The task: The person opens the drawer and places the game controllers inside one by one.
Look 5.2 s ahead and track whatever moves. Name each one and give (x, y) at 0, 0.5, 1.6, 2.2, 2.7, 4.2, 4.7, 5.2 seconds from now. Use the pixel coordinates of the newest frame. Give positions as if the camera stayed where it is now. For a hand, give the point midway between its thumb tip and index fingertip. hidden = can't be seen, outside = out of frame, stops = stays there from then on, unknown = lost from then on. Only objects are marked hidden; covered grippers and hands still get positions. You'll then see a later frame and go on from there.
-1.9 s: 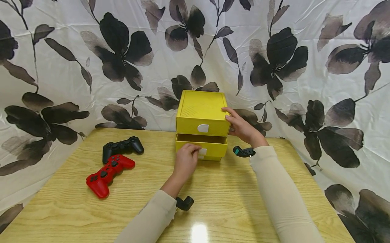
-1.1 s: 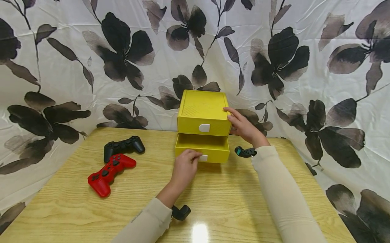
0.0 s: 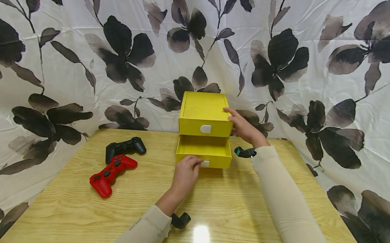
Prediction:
left hand: (197, 161) (197, 162) (182, 162) (166, 162) (154, 162) (127, 157) (120, 162) (116, 163)

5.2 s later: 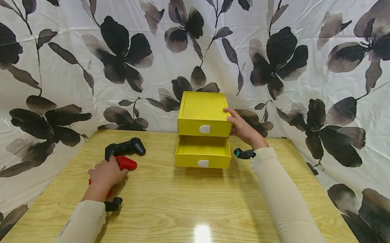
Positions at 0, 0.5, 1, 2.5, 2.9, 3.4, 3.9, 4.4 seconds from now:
red game controller: (113, 173) (114, 173) (114, 172) (126, 154) (132, 147) (142, 140) (154, 134) (168, 130)
left hand: (115, 164) (112, 167) (111, 169) (124, 156) (129, 147) (139, 136) (151, 131) (165, 128)

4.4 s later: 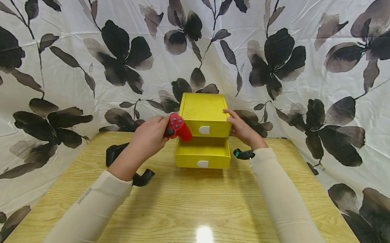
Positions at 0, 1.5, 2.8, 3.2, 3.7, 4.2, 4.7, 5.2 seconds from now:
red game controller: (167, 130) (198, 130) (206, 138) (206, 142) (205, 144) (204, 147) stops
left hand: (164, 128) (196, 131) (204, 139) (204, 142) (203, 144) (203, 147) (201, 150) (201, 151)

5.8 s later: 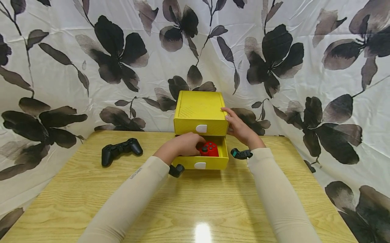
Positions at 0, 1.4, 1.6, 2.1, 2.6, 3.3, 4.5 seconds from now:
left hand: (198, 150) (195, 147) (195, 147) (193, 150) (192, 156) (190, 166) (193, 165)

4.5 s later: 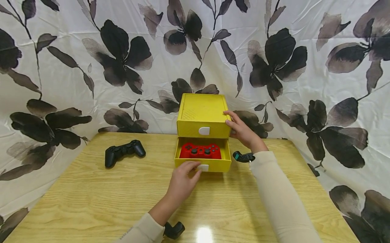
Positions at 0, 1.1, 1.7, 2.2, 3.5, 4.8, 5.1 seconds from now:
yellow drawer with white tab: (203, 161) (203, 158) (203, 155) (203, 152) (203, 145) stops
left hand: (196, 167) (196, 162) (196, 158) (197, 153) (196, 145) stops

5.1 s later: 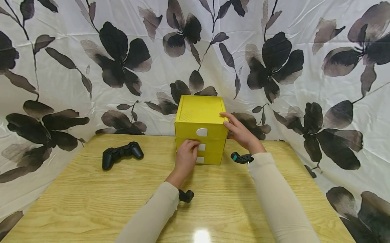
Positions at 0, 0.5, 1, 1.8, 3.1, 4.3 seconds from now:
left hand: (194, 144) (190, 148) (191, 154) (193, 156) (194, 157) (195, 165)

